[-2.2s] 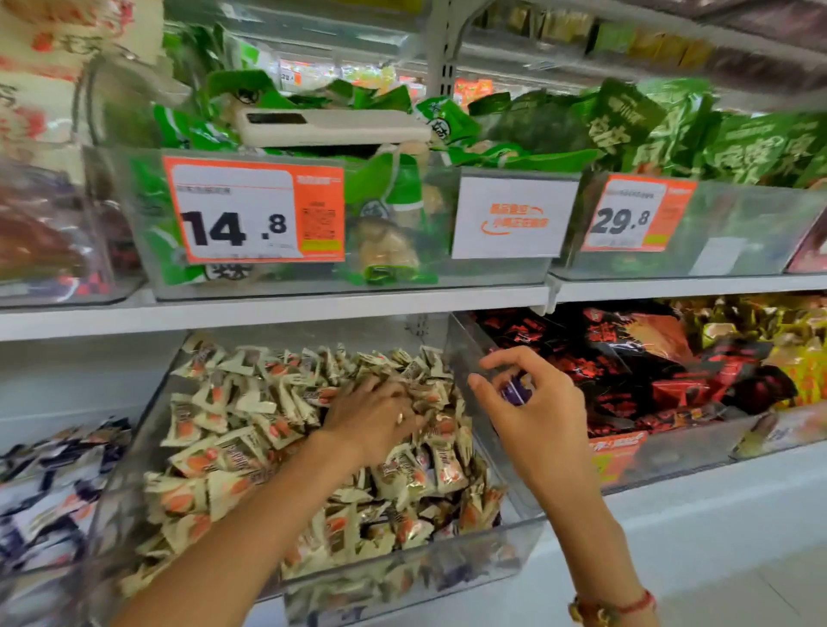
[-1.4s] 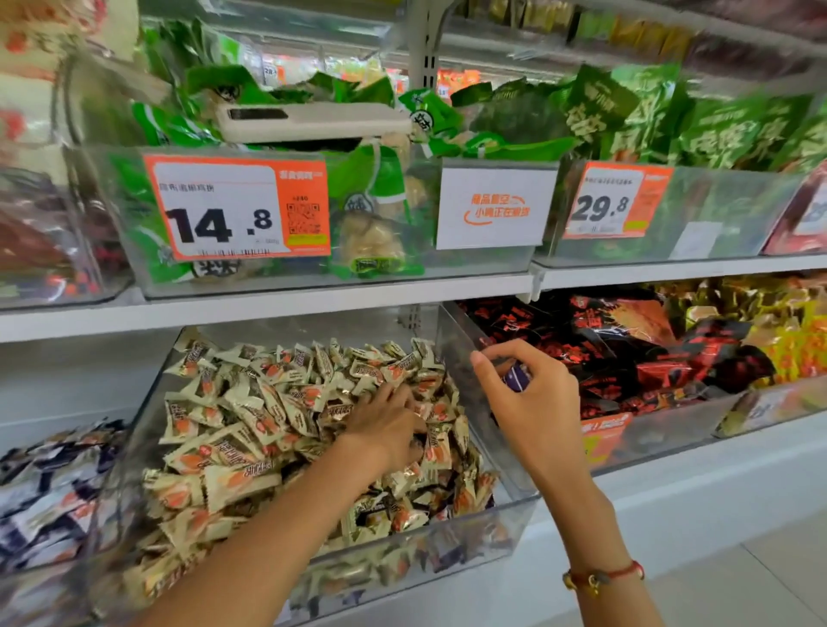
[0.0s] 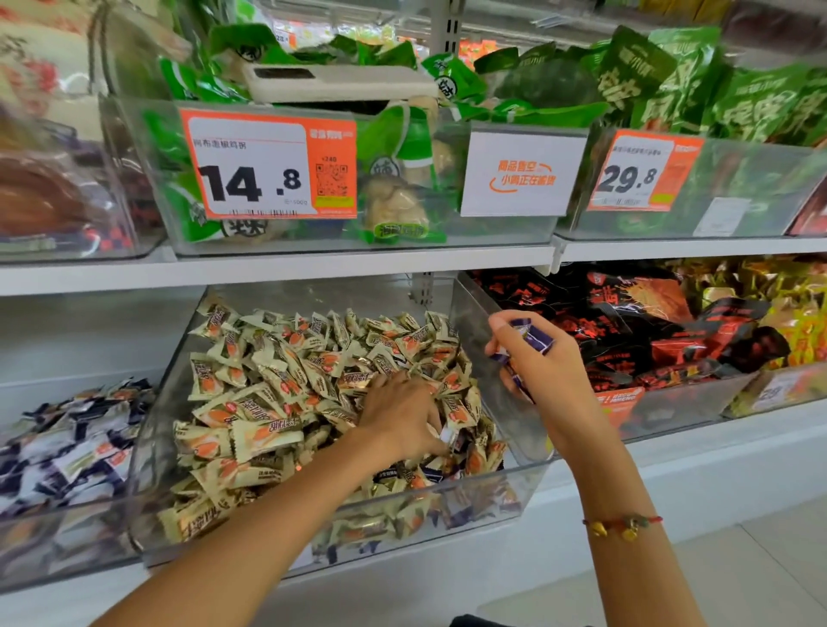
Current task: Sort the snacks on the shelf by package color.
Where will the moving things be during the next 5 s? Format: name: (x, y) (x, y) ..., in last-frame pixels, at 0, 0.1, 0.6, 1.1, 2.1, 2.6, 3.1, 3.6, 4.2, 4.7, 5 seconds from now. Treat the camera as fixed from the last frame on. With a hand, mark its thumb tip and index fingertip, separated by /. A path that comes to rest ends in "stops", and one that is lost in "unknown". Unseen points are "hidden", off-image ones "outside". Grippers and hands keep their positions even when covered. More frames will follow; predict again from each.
bunch of purple and white snack packets: (527, 344) (523, 345) (468, 364) (521, 344) (488, 364) (502, 351) (503, 353) (148, 382) hidden hidden hidden
purple and white snack packet: (448, 434) (445, 438) (429, 344) (493, 359) (466, 386) (474, 372) (478, 374) hidden hidden hidden hidden
purple and white snack packet: hidden hidden hidden hidden hidden hidden (441, 424) outside hidden hidden hidden
left hand: (452, 441)/(441, 421) (446, 426)/(440, 413) (424, 345)/(428, 334) (400, 395)/(405, 348) (397, 386)/(387, 376) (414, 364)/(414, 341) (436, 426)/(446, 403) outside (141, 403)/(176, 356) (327, 398)/(337, 371) (324, 403)/(336, 384)
right hand: (493, 318)/(485, 328) (481, 320)/(492, 343) (427, 320)/(419, 359) (486, 323)/(488, 328) (444, 357)/(450, 354) (460, 334)/(467, 338) (465, 337)/(469, 343) (80, 385)/(110, 378) (339, 407)/(328, 394) (376, 387)/(358, 374) (398, 375)/(368, 359)

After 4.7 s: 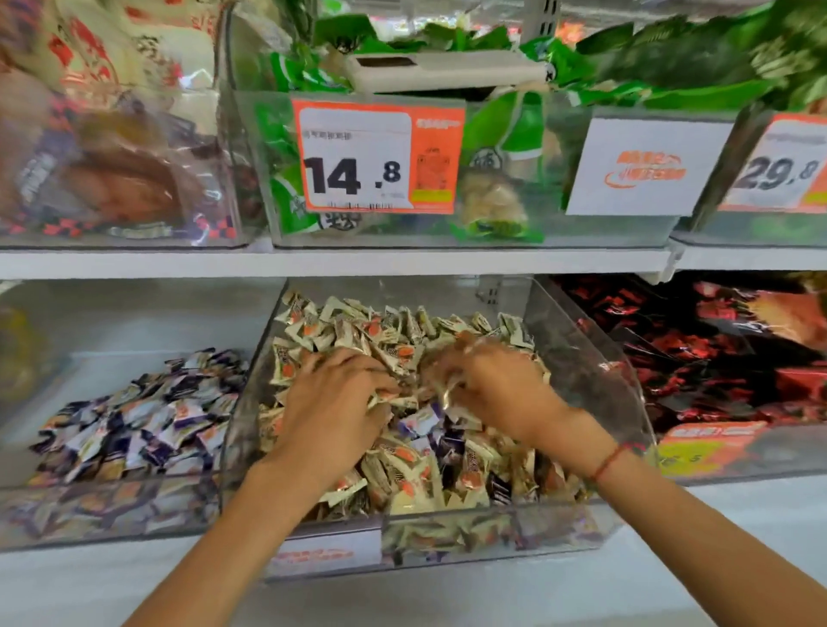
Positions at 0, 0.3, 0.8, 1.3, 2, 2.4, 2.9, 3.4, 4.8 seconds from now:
purple and white snack packet: (421, 420) (421, 420) (426, 368) (389, 363) (381, 366) (387, 369) (389, 371) (389, 373) (409, 379)
purple and white snack packet: hidden hidden hidden hidden hidden hidden hidden (438, 437) (533, 372)
left hand: (400, 398)/(410, 371) (397, 403)/(409, 384) (415, 369)/(419, 346) (388, 369)/(392, 346) (384, 370)/(384, 351) (380, 375)/(391, 347) (384, 376)/(394, 352) (389, 375)/(397, 353) (432, 379)/(437, 383)
right hand: (448, 390)/(430, 375) (473, 380)/(442, 361) (432, 384)/(424, 359) (456, 425)/(439, 398) (475, 374)/(465, 384) (409, 424)/(418, 403) (469, 391)/(439, 385) (429, 450)/(408, 428) (513, 386)/(513, 371)

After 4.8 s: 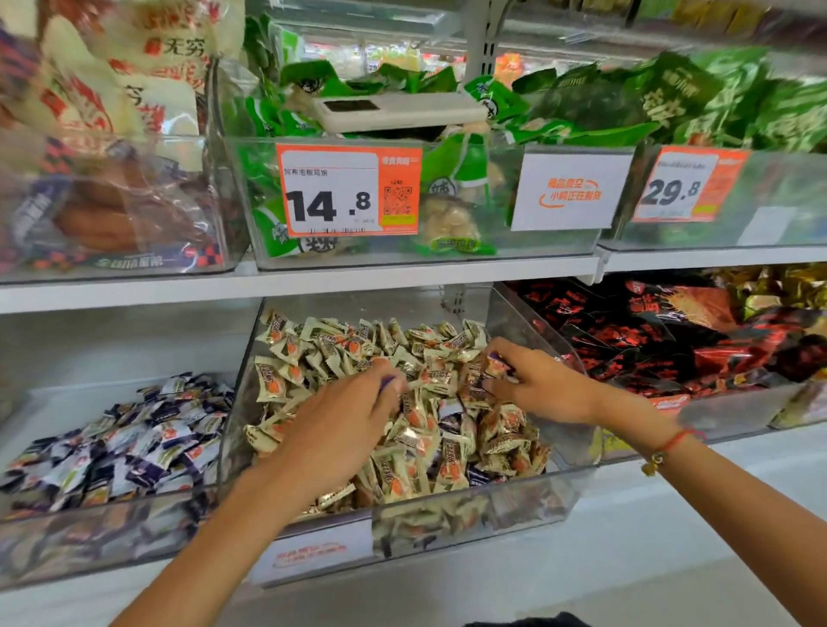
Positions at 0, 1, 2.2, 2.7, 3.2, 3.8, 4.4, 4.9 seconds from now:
purple and white snack packet: (388, 381) (336, 390) hidden hidden hidden hidden hidden hidden
purple and white snack packet: (496, 368) (446, 415) hidden hidden hidden hidden hidden hidden
purple and white snack packet: hidden hidden hidden hidden hidden (468, 454) (390, 379) (381, 398)
left hand: (408, 379)/(413, 384) (358, 385)/(352, 388) (132, 436)/(152, 386) (466, 473)/(480, 454) (427, 409)/(430, 383) (421, 399)/(425, 360) (409, 382)/(415, 366) (393, 395)/(396, 369)
right hand: (480, 382)/(479, 369) (440, 445)/(449, 406) (254, 431)/(226, 398) (541, 431)/(519, 426) (495, 448)/(478, 435) (468, 440)/(464, 442) (410, 379)/(413, 368) (420, 466)/(433, 435)

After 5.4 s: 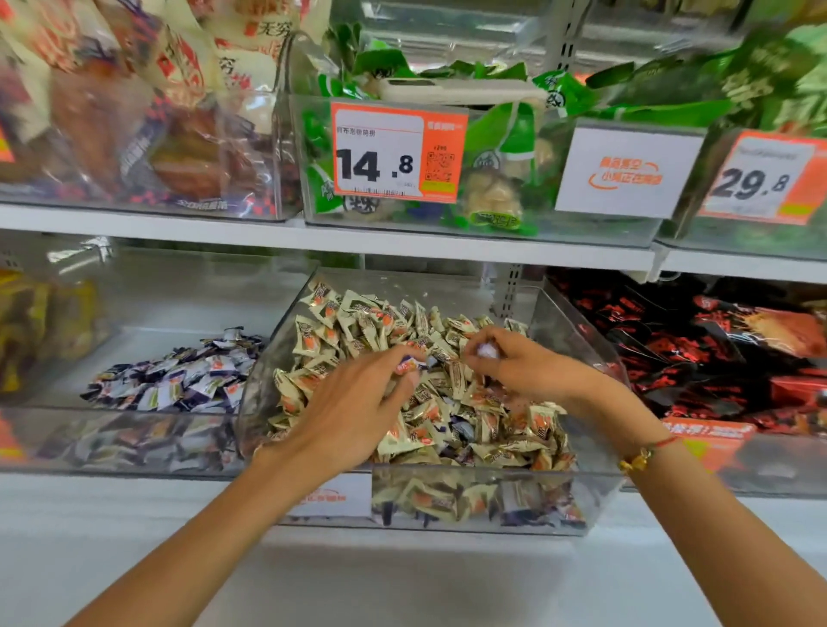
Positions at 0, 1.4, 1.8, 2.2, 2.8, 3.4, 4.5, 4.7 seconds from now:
purple and white snack packet: (406, 366) (353, 339) (183, 349) hidden hidden hidden hidden hidden
purple and white snack packet: (487, 352) (426, 342) (224, 340) hidden hidden hidden hidden hidden
purple and white snack packet: hidden hidden hidden hidden (461, 430) (449, 372) (398, 338) (400, 326)
purple and white snack packet: hidden hidden hidden hidden hidden hidden (445, 377) (431, 322)
left hand: (424, 368)/(434, 347) (353, 349)/(362, 333) (172, 358)/(179, 345) (187, 330)/(201, 314) (440, 445)/(438, 426) (443, 370)/(448, 370) (409, 345)/(418, 344) (418, 333)/(414, 339)
right hand: (462, 356)/(462, 356) (378, 346)/(378, 337) (206, 358)/(205, 321) (308, 374)/(291, 355) (466, 430)/(447, 420) (456, 373)/(447, 371) (449, 394)/(446, 382) (433, 345)/(431, 318)

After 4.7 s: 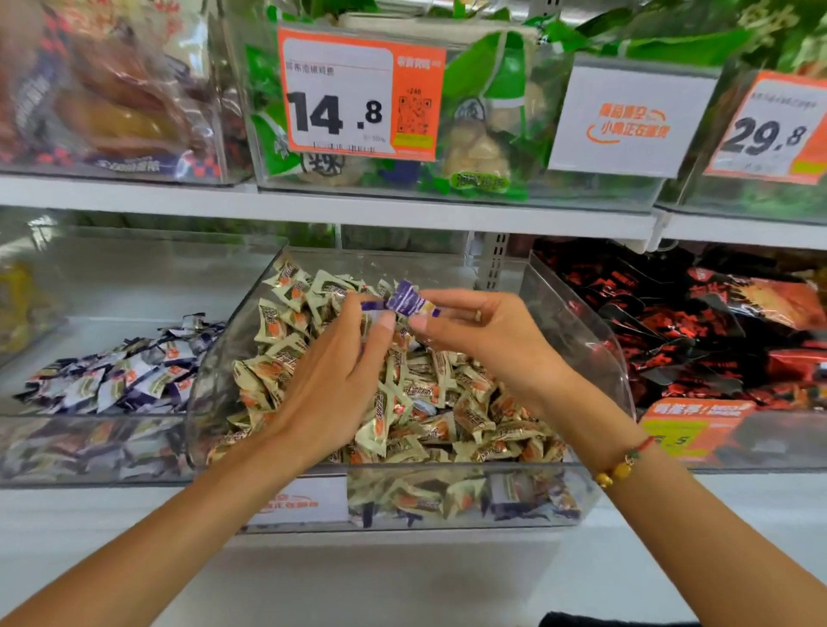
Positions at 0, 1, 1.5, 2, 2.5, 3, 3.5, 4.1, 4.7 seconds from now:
purple and white snack packet: (373, 306) (353, 311) (348, 310) (349, 319) (351, 320) (352, 325) (420, 351) (387, 342) (351, 331)
purple and white snack packet: (410, 301) (382, 326) (376, 326) hidden hidden hidden hidden hidden hidden
purple and white snack packet: hidden hidden hidden (426, 380) (410, 342) (447, 333) (487, 299) (501, 298) (468, 374)
purple and white snack packet: hidden hidden hidden hidden hidden hidden hidden (432, 384) (382, 318)
left hand: (394, 313)/(391, 321) (385, 307)/(382, 312) (376, 308)/(366, 306) (386, 318)/(378, 312) (385, 318)/(381, 311) (377, 317)/(381, 314) (447, 361)/(447, 367) (439, 392)/(420, 381) (391, 325)/(376, 311)
right hand: (413, 326)/(410, 296) (414, 399)/(411, 372) (469, 324)/(458, 284) (411, 393)/(417, 379) (396, 351)/(394, 327) (434, 325)/(446, 341) (483, 288)/(468, 298) (478, 271)/(481, 305) (454, 399)/(454, 370)

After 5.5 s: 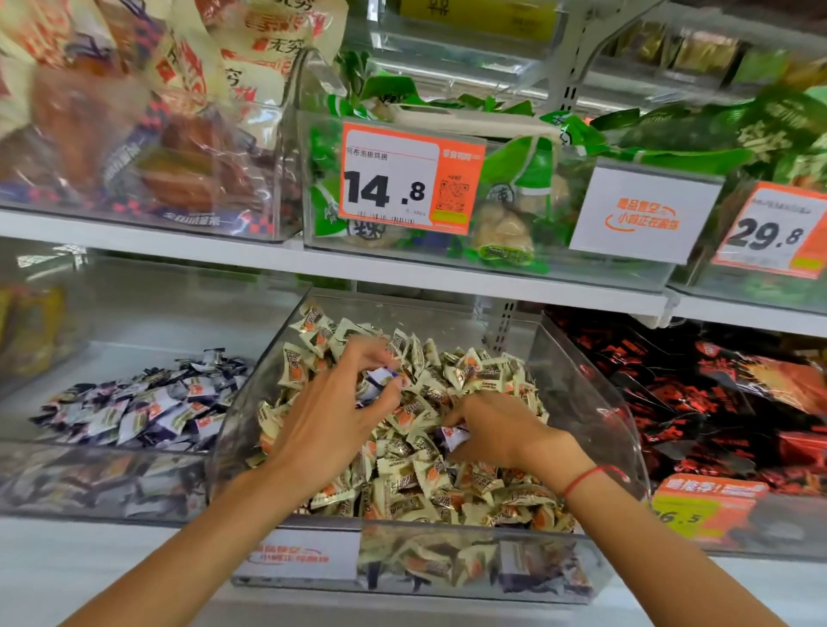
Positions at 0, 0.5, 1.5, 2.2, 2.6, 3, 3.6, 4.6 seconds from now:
purple and white snack packet: (454, 437) (494, 387) hidden hidden hidden hidden hidden hidden
left hand: (405, 382)/(395, 366) (398, 372)/(406, 383) (170, 342)/(146, 325) (413, 417)/(428, 407) (552, 526)/(562, 451) (498, 438)/(505, 398) (541, 575)/(541, 528) (533, 448)/(527, 403)
right hand: (443, 449)/(435, 413) (454, 398)/(470, 415) (169, 384)/(179, 325) (541, 439)/(532, 405) (608, 423)/(572, 406) (607, 430)/(565, 425) (608, 425)/(563, 422) (507, 415)/(517, 387)

